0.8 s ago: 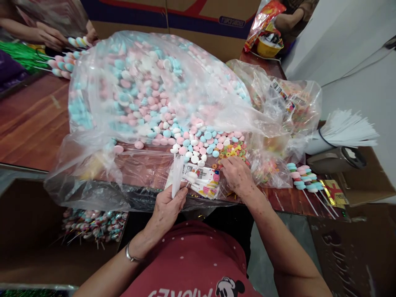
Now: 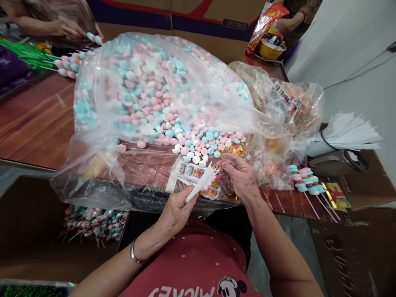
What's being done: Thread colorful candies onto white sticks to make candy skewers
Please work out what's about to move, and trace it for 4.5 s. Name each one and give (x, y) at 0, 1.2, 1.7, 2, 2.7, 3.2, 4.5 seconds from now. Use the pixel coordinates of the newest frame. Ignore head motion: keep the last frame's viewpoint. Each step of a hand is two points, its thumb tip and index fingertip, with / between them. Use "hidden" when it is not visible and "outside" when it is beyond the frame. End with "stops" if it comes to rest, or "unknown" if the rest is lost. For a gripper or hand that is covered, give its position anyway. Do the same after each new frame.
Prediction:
bundle of white sticks: (200, 184) (197, 182) (185, 179) (181, 177) (182, 176) (184, 178) (189, 176)
white stick with candies: (205, 185) (204, 182) (195, 180) (193, 178) (194, 178) (195, 178) (200, 176)
blue marshmallow: (217, 154) (217, 154) (217, 154) (216, 155) (214, 156) (215, 155) (210, 159)
small gummy ring candy: (221, 164) (211, 169) hidden hidden hidden hidden (204, 170)
left hand: (197, 194)/(201, 196) (196, 193)/(200, 196) (195, 190)/(195, 190) (192, 188)/(192, 188) (192, 188)/(191, 189) (189, 190)/(193, 191) (194, 187)/(198, 186)
right hand: (222, 164)/(221, 160) (215, 176)/(208, 170) (219, 156)/(216, 153) (219, 151)/(214, 148) (218, 155)/(212, 156) (218, 157)/(215, 155) (211, 162)/(211, 161)

